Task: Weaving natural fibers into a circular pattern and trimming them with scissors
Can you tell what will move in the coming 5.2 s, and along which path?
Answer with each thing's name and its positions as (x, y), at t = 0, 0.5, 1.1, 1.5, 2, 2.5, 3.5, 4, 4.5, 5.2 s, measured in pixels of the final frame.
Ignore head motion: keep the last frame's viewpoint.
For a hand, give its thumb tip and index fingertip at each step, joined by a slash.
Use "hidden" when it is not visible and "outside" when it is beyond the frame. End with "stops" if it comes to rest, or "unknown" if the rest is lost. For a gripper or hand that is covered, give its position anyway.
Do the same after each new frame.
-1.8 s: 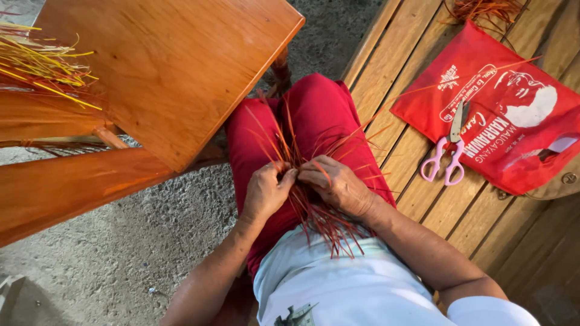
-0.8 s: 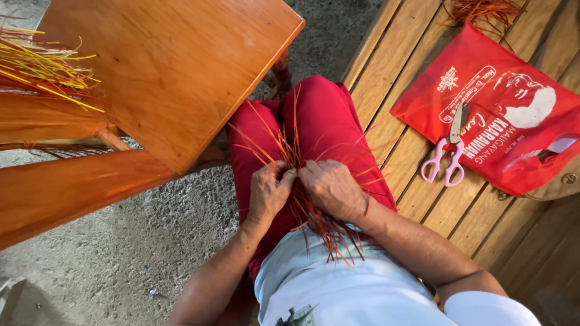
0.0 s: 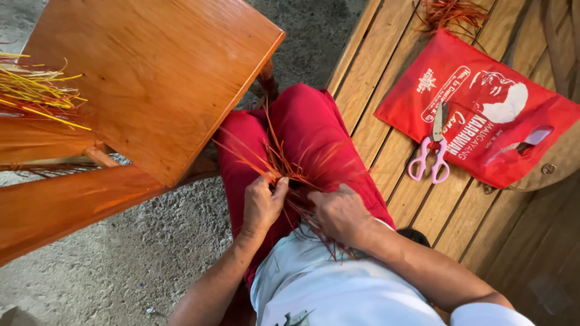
orange-red circular fiber weaving: (295, 187) (294, 180) (298, 178) (298, 177) (301, 177) (302, 177) (290, 180) (285, 181) (284, 177) (290, 177)
left hand: (284, 179)/(277, 178) (280, 173)/(278, 172) (284, 173)/(281, 169) (285, 172)/(280, 169) (289, 171)/(283, 170) (291, 172)/(288, 169) (261, 181)/(260, 178) (271, 180)/(265, 173) (272, 171)/(268, 163) (277, 175)/(271, 171)
right hand: (318, 208)/(319, 206) (364, 223)/(355, 217) (375, 230)/(370, 230) (378, 227)/(372, 228) (370, 235)/(374, 234) (463, 179)/(454, 167) (290, 175)/(283, 172) (283, 174)/(283, 170) (284, 170)/(282, 170) (292, 163)/(299, 157)

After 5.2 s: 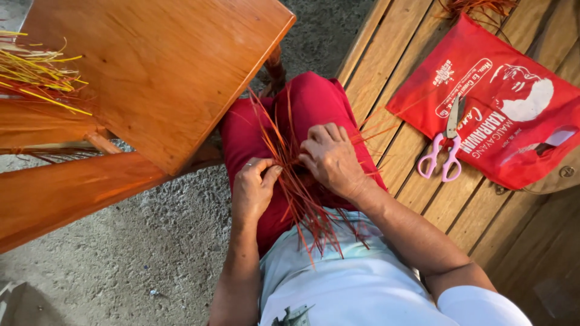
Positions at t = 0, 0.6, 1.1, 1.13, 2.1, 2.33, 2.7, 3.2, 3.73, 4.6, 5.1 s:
right hand: (297, 156)/(304, 150) (292, 167)/(295, 151) (289, 170)/(294, 152) (290, 169)/(294, 151) (288, 173)/(277, 166) (290, 181)/(277, 167) (276, 162)/(282, 158) (290, 176)/(278, 167) (283, 167)/(277, 161) (285, 161)/(294, 160) (300, 202)/(303, 205)

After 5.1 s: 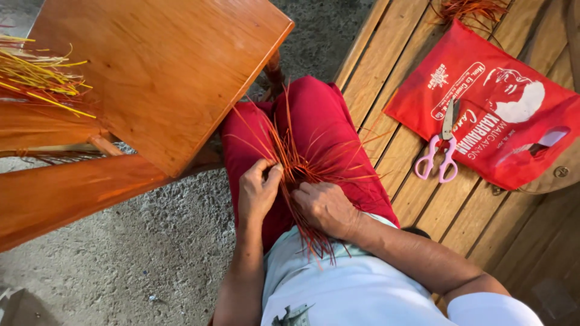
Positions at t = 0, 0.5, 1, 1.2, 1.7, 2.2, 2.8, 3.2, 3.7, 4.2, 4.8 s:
orange-red circular fiber weaving: (296, 177) (302, 179) (302, 180) (300, 179) (306, 176) (305, 175) (307, 176) (305, 175) (304, 175) (311, 173) (311, 174)
pink-handled scissors: (444, 139) (444, 139) (444, 139) (444, 139) (444, 139) (444, 139) (447, 137) (446, 136) (444, 137) (428, 142) (421, 146)
left hand: (280, 168)/(279, 166) (285, 168)/(280, 166) (288, 169)/(280, 169) (287, 167)/(280, 168) (290, 167)/(284, 167) (290, 167)/(284, 166) (290, 166)/(287, 163) (285, 161)/(285, 174) (288, 183)/(280, 179) (318, 177)/(318, 170) (312, 170)/(311, 167)
right hand: (298, 202)/(302, 205) (328, 209)/(330, 209) (354, 213)/(361, 216) (356, 217)/(367, 221) (358, 233)/(365, 231) (401, 163)/(400, 157) (421, 167)/(436, 163) (418, 167)/(434, 157) (419, 166)/(433, 160) (412, 172)/(427, 165) (423, 174)/(440, 159)

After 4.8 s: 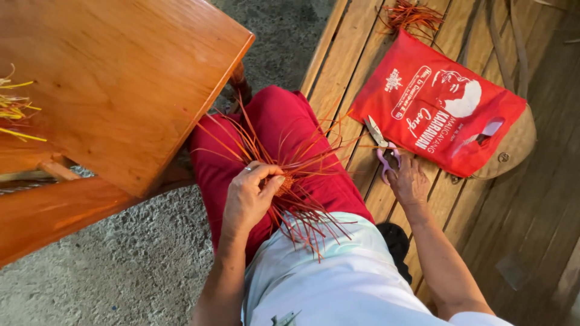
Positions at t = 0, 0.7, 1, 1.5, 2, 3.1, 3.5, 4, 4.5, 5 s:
pink-handled scissors: (383, 146) (393, 153) (404, 192) (331, 200) (326, 187) (324, 188) (325, 190) (321, 184) (323, 187) (322, 179)
left hand: (283, 177)/(282, 174) (281, 173)/(279, 170) (279, 173)/(279, 170) (280, 174)/(279, 172) (282, 180)/(280, 176) (278, 180)/(275, 176) (272, 176)/(273, 170) (274, 175)/(275, 169) (269, 174)/(271, 168) (275, 178)/(276, 175)
right hand: (388, 172)/(401, 157) (390, 187)/(387, 173) (388, 231)/(400, 225) (352, 236)/(337, 205) (342, 220)/(328, 196) (344, 227)/(328, 197) (348, 230)/(330, 200) (342, 223)/(331, 189) (341, 225)/(333, 187) (337, 218)/(330, 184)

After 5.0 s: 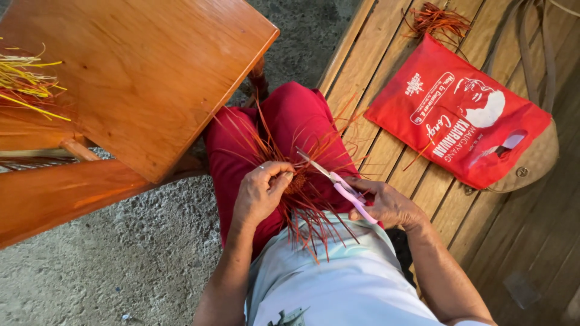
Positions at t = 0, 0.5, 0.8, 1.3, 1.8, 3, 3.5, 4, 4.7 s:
orange-red circular fiber weaving: (293, 181) (293, 182) (293, 182) (294, 181) (292, 176) (293, 175) (295, 176) (288, 173) (283, 174)
pink-handled scissors: (335, 179) (342, 177) (342, 177) (346, 184) (437, 140) (417, 144) stops
left hand: (291, 175)/(292, 171) (291, 175)/(292, 172) (291, 176)/(291, 173) (291, 176)/(292, 172) (247, 170)/(255, 168) (281, 169)/(277, 166) (285, 170)/(279, 165) (282, 171)/(281, 161) (276, 165)/(272, 177)
right hand: (349, 219)/(343, 185) (356, 219)/(349, 185) (353, 221)/(346, 187) (361, 226)/(355, 197) (436, 171)/(454, 157) (293, 190)/(289, 183) (303, 211)/(308, 211) (287, 165)/(284, 161) (283, 168)/(279, 165)

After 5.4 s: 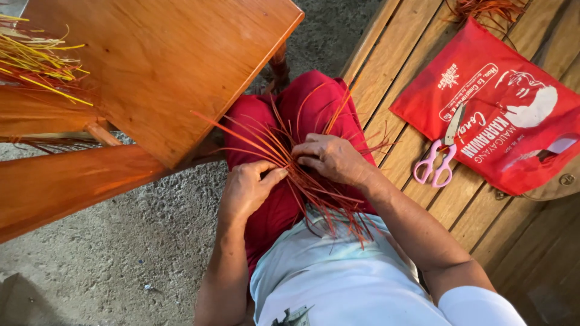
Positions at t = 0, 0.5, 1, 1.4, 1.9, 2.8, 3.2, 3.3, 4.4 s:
left hand: (284, 172)/(281, 171) (278, 170)/(272, 171) (281, 178)/(275, 173) (283, 180)/(278, 172) (280, 174)/(273, 173) (284, 173)/(278, 170) (286, 174)/(280, 169) (287, 173)/(281, 169) (284, 166)/(282, 158)

